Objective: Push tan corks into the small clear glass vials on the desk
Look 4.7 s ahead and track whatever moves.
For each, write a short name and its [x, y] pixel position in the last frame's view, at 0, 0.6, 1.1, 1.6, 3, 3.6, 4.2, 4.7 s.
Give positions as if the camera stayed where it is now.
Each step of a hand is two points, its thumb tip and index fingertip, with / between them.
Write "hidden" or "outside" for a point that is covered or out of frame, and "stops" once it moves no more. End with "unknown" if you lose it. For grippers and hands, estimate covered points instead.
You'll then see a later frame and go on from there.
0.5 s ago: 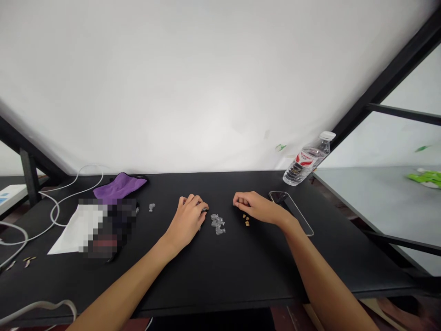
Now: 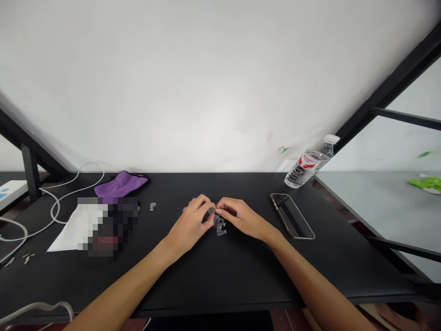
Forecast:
small clear glass vial: [211, 211] [211, 226] [213, 230] [212, 231] [212, 231] hidden hidden hidden
small tan cork: [216, 211] [248, 207] [249, 214] hidden hidden hidden hidden hidden
small clear glass vial: hidden hidden hidden hidden [210, 204] [218, 212] [212, 220] [210, 221]
small tan cork: hidden hidden hidden hidden [214, 205] [224, 211] [248, 205] [252, 218]
left hand: [212, 212]/[218, 211] [212, 231]/[214, 227] [218, 238]/[215, 229] [198, 204]/[203, 206] [213, 206]/[214, 203] [220, 216]/[221, 211] [209, 223]/[215, 216] [201, 210]/[203, 212]
right hand: [218, 208]/[218, 214] [247, 206]/[250, 209] [250, 214]/[252, 216] [254, 212]/[253, 218] [243, 205]/[242, 209] [226, 209]/[229, 217] [248, 206]/[252, 209] [254, 220]/[257, 222]

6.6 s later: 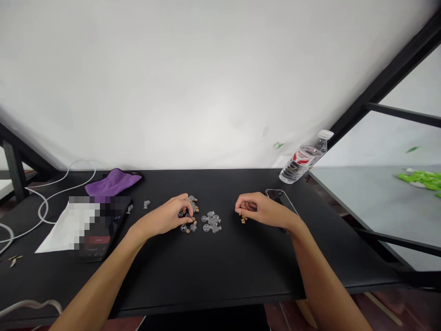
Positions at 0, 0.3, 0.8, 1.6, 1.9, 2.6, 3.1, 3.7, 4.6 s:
small clear glass vial: [189, 216] [201, 211] [210, 213] [207, 211] [207, 210] [207, 210] hidden hidden hidden
small tan cork: hidden [207, 211] [215, 213] [242, 201] [245, 210] hidden hidden hidden hidden
small clear glass vial: hidden hidden hidden hidden hidden [193, 210] [201, 207] [204, 210] [200, 212]
small tan cork: hidden hidden hidden hidden hidden hidden [207, 207] [232, 198] [241, 215]
left hand: [193, 217]/[192, 217] [206, 212]/[205, 212] [212, 216]/[210, 215] [207, 211]/[209, 207] [199, 204]/[204, 205] [197, 211]/[200, 211] [203, 209]/[207, 206] [203, 212]/[203, 211] [199, 208]/[202, 210]
right hand: [237, 210]/[241, 214] [221, 208]/[222, 214] [216, 212]/[221, 220] [242, 202]/[247, 206] [244, 209]/[248, 213] [244, 203]/[249, 210] [221, 203]/[221, 208] [233, 197]/[236, 203] [245, 216]/[244, 219]

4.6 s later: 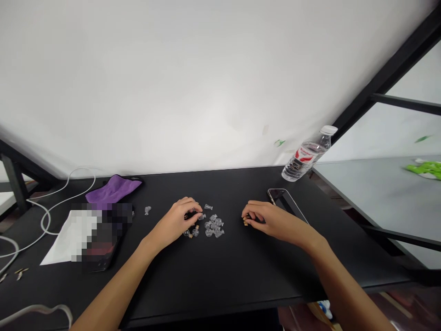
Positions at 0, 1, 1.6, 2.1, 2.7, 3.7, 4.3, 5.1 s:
small clear glass vial: hidden hidden [193, 208] [196, 207] [211, 211] [208, 231] [210, 234] hidden
small tan cork: hidden hidden hidden [200, 208] [215, 209] [243, 211] [243, 209] hidden
left hand: [200, 213]/[203, 216] [197, 206]/[201, 210] [192, 209]/[199, 207] [196, 210]/[201, 210] [212, 216]/[216, 213] [212, 235]/[212, 234] [211, 237]/[212, 232] [192, 207]/[197, 205]
right hand: [247, 219]/[246, 222] [240, 215]/[241, 219] [214, 208]/[208, 210] [215, 209]/[207, 211] [216, 208]/[218, 214] [241, 210]/[244, 213] [242, 207]/[245, 213] [240, 201]/[242, 207]

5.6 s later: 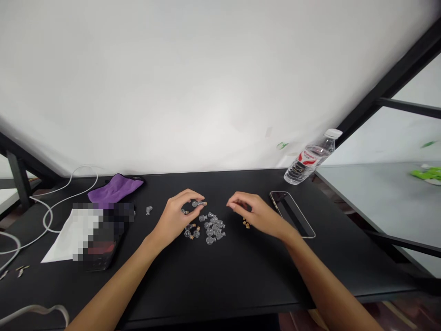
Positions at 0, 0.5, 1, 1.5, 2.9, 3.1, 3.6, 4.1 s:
small clear glass vial: [197, 203] [211, 213] [202, 214] [203, 215] hidden hidden hidden hidden
small tan cork: [205, 203] [217, 212] [243, 205] [239, 213] hidden hidden hidden hidden
small clear glass vial: hidden hidden hidden [195, 203] [211, 210] [213, 214] [215, 211] [203, 210]
small tan cork: hidden hidden hidden hidden [217, 208] [218, 212] [221, 210] [242, 206]
left hand: [202, 204]/[205, 199] [211, 216]/[217, 210] [202, 212]/[206, 207] [198, 204]/[203, 202] [214, 214]/[216, 208] [217, 218]/[219, 211] [219, 214]/[218, 206] [201, 211]/[201, 209]
right hand: [231, 203]/[230, 208] [219, 211]/[222, 219] [244, 206]/[246, 208] [243, 208]/[242, 212] [223, 211]/[223, 212] [220, 212]/[223, 217] [223, 209]/[224, 217] [242, 205]/[244, 209]

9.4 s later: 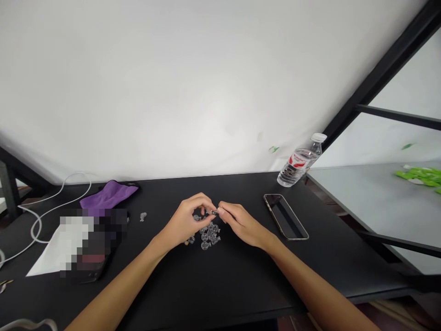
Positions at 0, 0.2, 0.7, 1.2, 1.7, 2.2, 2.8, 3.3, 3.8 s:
small clear glass vial: [212, 211] [211, 215] [198, 214] hidden hidden hidden hidden hidden hidden
small tan cork: [218, 211] [216, 213] [238, 215] hidden hidden hidden hidden hidden hidden
small clear glass vial: hidden hidden hidden hidden [178, 226] [178, 225] [174, 222] [202, 225] [188, 215]
small tan cork: hidden hidden hidden hidden [182, 223] [181, 222] [179, 221] [208, 226] [227, 204]
left hand: [215, 215]/[218, 212] [213, 219]/[212, 216] [200, 215]/[201, 212] [204, 208]/[215, 210] [188, 210]/[191, 212] [181, 225]/[180, 224] [175, 224]/[175, 223] [207, 229]/[208, 228] [191, 217]/[191, 218]
right hand: [217, 208]/[226, 220] [217, 210]/[227, 221] [240, 213]/[244, 219] [242, 224]/[245, 226] [237, 216]/[242, 219] [228, 209]/[232, 216] [214, 221]/[218, 228] [207, 228]/[215, 233] [226, 204]/[234, 215]

